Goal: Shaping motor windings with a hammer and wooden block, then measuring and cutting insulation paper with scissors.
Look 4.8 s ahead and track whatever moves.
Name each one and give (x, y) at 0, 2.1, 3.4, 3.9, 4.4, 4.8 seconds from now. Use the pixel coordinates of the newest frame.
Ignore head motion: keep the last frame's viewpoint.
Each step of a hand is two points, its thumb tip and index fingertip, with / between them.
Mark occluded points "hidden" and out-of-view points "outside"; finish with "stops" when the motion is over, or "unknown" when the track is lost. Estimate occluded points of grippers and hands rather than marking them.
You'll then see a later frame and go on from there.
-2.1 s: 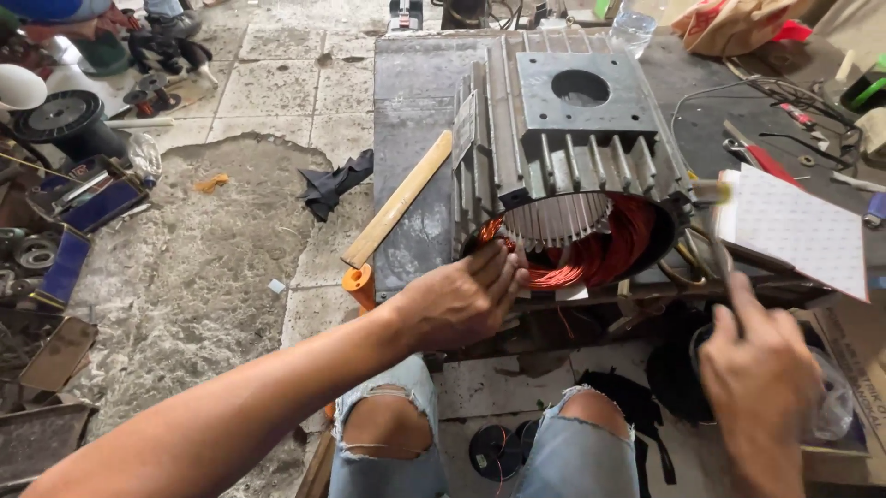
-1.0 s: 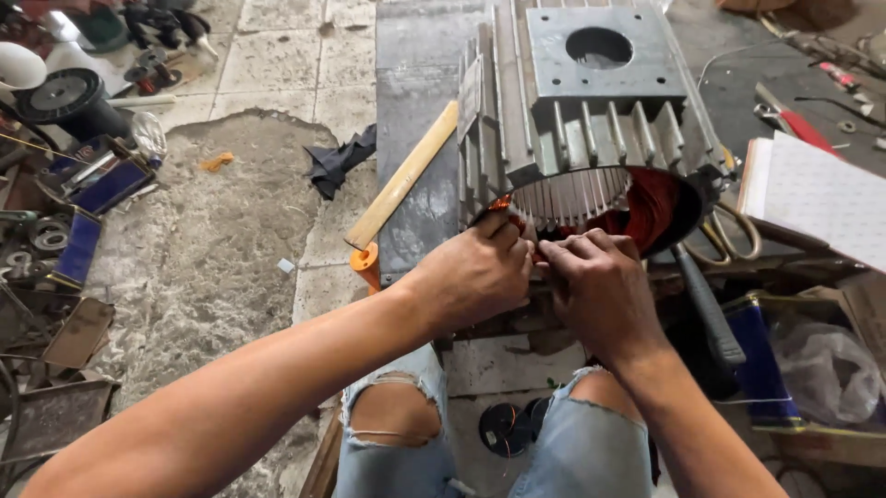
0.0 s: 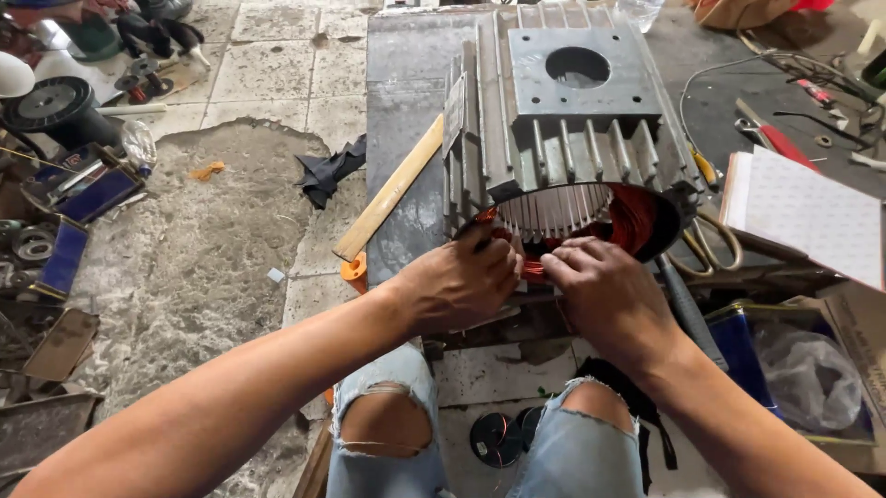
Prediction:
mallet with yellow face and dark handle: (678, 293) (608, 314) (615, 297) (605, 289) (586, 291) (617, 299)
left hand: (508, 276)/(511, 267) (499, 301)/(524, 269) (502, 296)/(522, 271) stops
right hand: (563, 292)/(556, 272) (659, 411)/(658, 392) (659, 387)/(654, 315) (631, 379)/(623, 293) (637, 376)/(620, 295) (687, 397)/(646, 306)

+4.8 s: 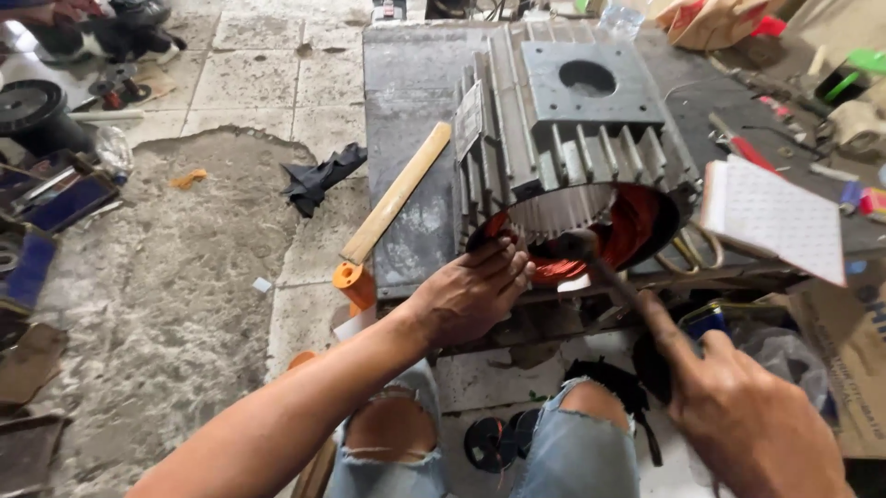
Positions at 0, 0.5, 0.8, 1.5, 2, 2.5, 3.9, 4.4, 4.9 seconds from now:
mallet with yellow face and dark handle: (619, 290) (630, 300) (631, 294) (619, 299) (603, 305) (603, 310) (564, 303) (555, 306) (600, 307)
left hand: (511, 288)/(533, 267) (512, 290)/(533, 267) (512, 289)/(534, 266) (508, 286)/(535, 269) (510, 285)/(536, 269) (522, 266)/(458, 199) (521, 272)/(452, 184) (519, 277)/(453, 182) (510, 245)/(455, 179)
right hand: (686, 379)/(645, 296) (700, 402)/(669, 319) (655, 376)/(653, 307) (631, 377)/(631, 309) (631, 388)/(633, 319) (612, 378)/(628, 323) (556, 358)/(574, 309) (571, 370)/(583, 314) (586, 373)/(608, 324)

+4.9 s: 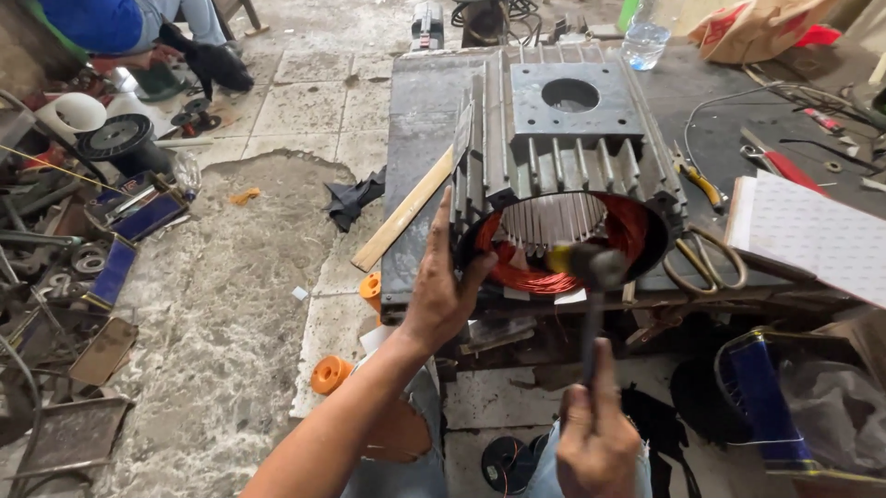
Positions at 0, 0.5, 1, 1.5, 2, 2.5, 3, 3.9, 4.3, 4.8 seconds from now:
mallet with yellow face and dark handle: (592, 325) (621, 323) (586, 318) (586, 320) (549, 317) (539, 308) (565, 315) (541, 320) (549, 321) (751, 257)
left hand: (492, 258)/(443, 196) (482, 254)/(444, 192) (481, 254)/(439, 194) (511, 291)/(442, 196) (513, 289)/(442, 197) (509, 290)/(439, 198) (511, 293)/(440, 199) stops
right hand: (576, 392)/(600, 343) (590, 391)/(622, 340) (578, 387)/(599, 329) (607, 395)/(618, 339) (539, 375)/(573, 329) (536, 367)/(555, 320) (562, 383)/(577, 327) (555, 381)/(574, 327) (564, 386)/(586, 331) (744, 321)/(777, 278)

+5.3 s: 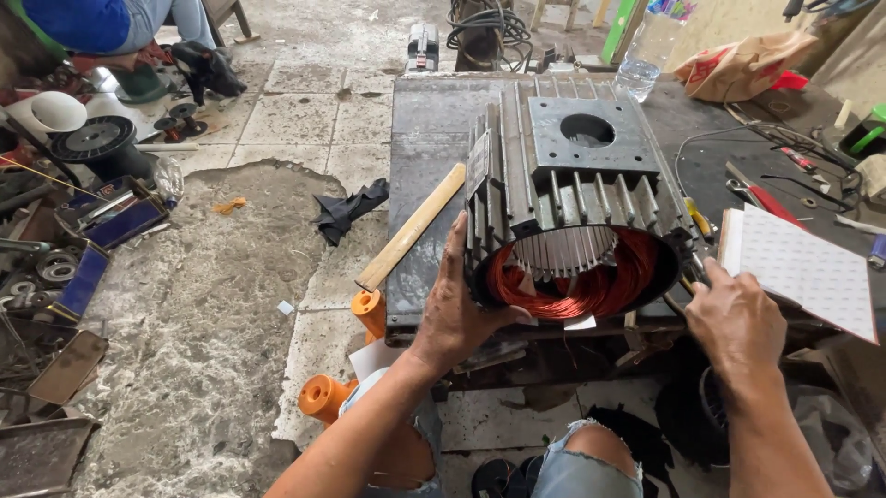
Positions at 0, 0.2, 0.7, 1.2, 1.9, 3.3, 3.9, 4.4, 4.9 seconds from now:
mallet with yellow face and dark handle: (700, 274) (702, 300) stops
left hand: (527, 317)/(459, 217) (522, 322)/(457, 225) (508, 315)/(513, 302) (526, 300)/(506, 306) (502, 316)/(509, 317) (521, 265)/(466, 217) (518, 286)/(465, 215) (516, 272)/(463, 208) (509, 274)/(461, 207)
right hand: (704, 284)/(710, 262) (727, 277)/(749, 266) (520, 316)/(529, 294) (528, 330)/(534, 298) (525, 315)/(529, 291) (515, 296)/(525, 298) (541, 319)/(528, 294) (554, 335)/(543, 298) (556, 323)/(550, 315)

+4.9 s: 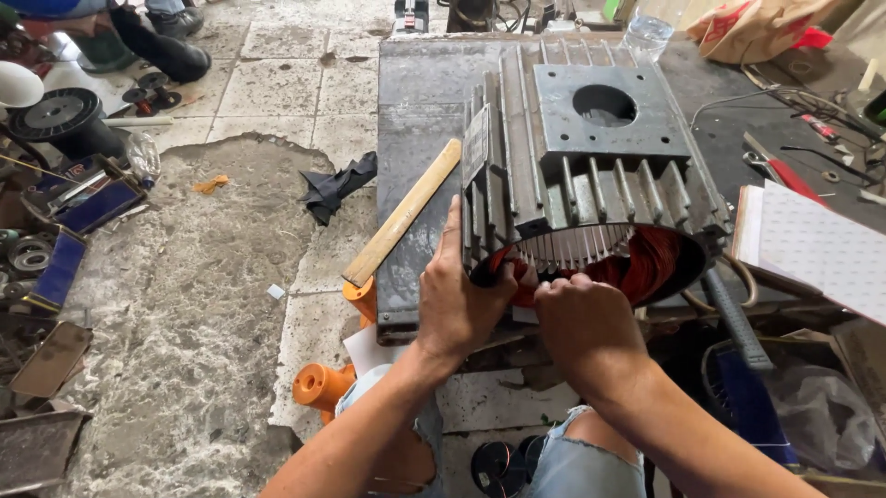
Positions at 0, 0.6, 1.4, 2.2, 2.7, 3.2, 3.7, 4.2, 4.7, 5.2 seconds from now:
mallet with yellow face and dark handle: (721, 296) (717, 290) (758, 374) (624, 425) (582, 401) (575, 401) (570, 383) (554, 333) (759, 277) (728, 312)
left hand: (510, 266)/(456, 189) (533, 320)/(549, 307) (511, 302)/(532, 294) (526, 291)/(436, 195) (539, 275)/(487, 215) (541, 277)/(492, 224) (534, 259)/(477, 210) (533, 304)/(471, 207) (516, 308)/(517, 298) (535, 306)/(554, 284)
right hand: (561, 312)/(554, 303) (707, 316)/(734, 285) (745, 473)/(747, 450) (689, 456)/(677, 407) (657, 398)/(668, 384) (659, 388)/(659, 386) (642, 384)/(645, 373) (578, 423)/(580, 379) (752, 348)/(775, 317) (588, 350)/(596, 340)

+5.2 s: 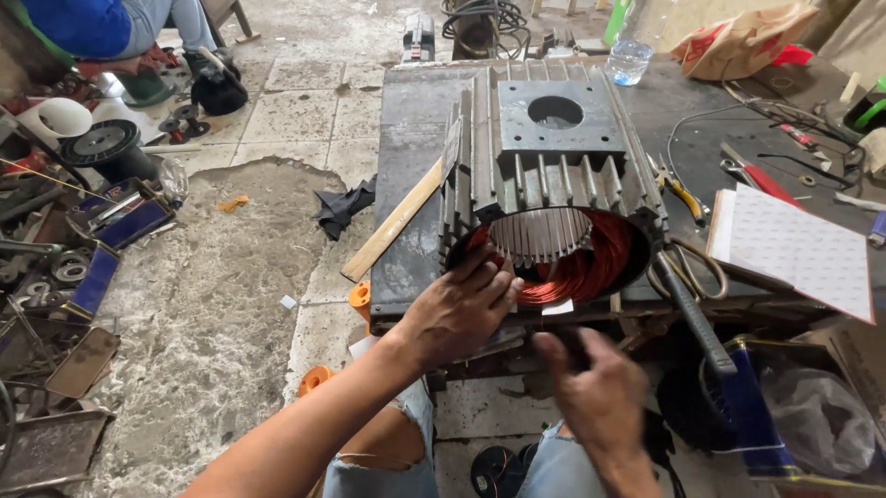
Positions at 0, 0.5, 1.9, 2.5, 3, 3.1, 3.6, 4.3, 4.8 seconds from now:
finned motor stator with copper windings: (552, 180) (552, 180) (540, 170) (523, 182) (533, 190) (540, 187) (540, 194) (518, 186) (525, 189)
left hand: (504, 298)/(521, 277) (501, 298)/(523, 282) (460, 172)/(469, 123) (377, 147)/(412, 137) (388, 112)/(427, 120) (404, 91)/(445, 109) (386, 197)/(379, 155) (403, 141)/(401, 114) (404, 118)/(416, 172)
right hand: (551, 336)/(566, 332) (595, 324)/(618, 297) (672, 141)/(639, 140) (644, 133)/(607, 141) (660, 197)/(634, 197) (659, 228)/(641, 206) (654, 240)/(624, 207) (674, 274)/(671, 225) (667, 153)/(632, 146)

